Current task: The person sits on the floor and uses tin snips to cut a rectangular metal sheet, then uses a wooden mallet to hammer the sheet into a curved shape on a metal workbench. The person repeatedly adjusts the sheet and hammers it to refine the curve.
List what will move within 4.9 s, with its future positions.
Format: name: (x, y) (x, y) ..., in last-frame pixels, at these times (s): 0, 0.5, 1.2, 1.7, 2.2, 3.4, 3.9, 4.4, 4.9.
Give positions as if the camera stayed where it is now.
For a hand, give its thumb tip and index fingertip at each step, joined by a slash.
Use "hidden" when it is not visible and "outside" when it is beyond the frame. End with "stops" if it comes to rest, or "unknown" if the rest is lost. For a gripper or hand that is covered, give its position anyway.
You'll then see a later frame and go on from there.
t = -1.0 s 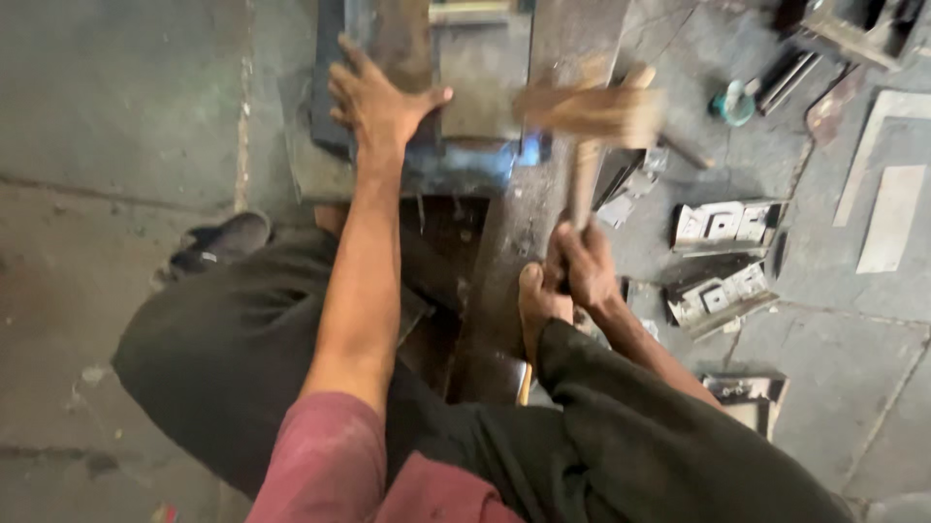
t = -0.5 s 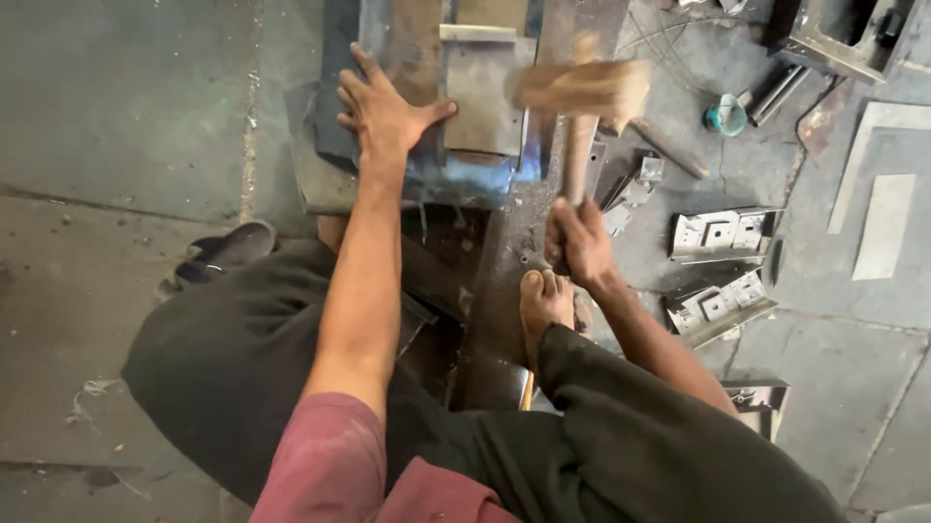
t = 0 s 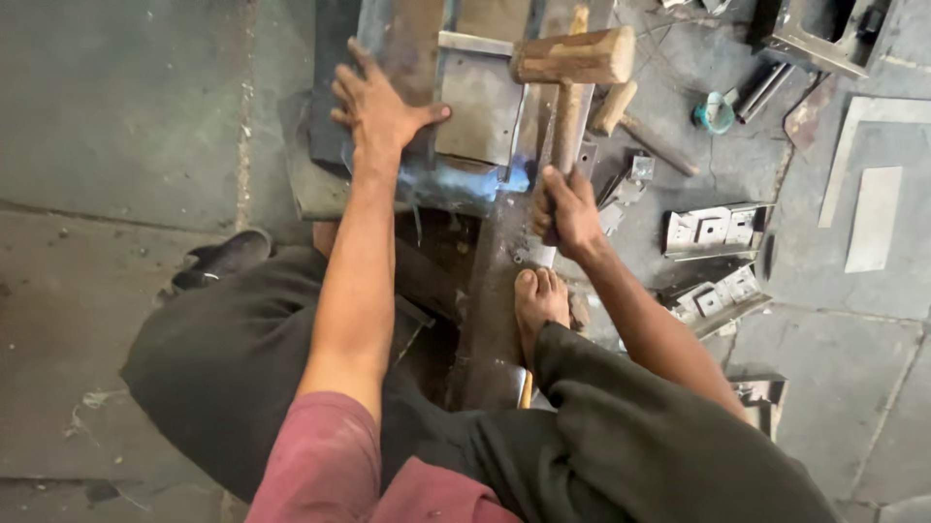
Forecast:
large wooden mallet: (572, 81) (623, 47) (616, 34) (600, 25) (587, 42) (544, 140) (551, 188) (558, 217) (550, 171)
right hand: (562, 162)/(559, 187) (573, 125)/(572, 148) (575, 66)/(580, 76) (577, 54)/(590, 56) (575, 112)/(585, 104) (557, 223)/(574, 218) (561, 257)/(576, 250) (560, 276)/(575, 268) (548, 228)/(567, 221)

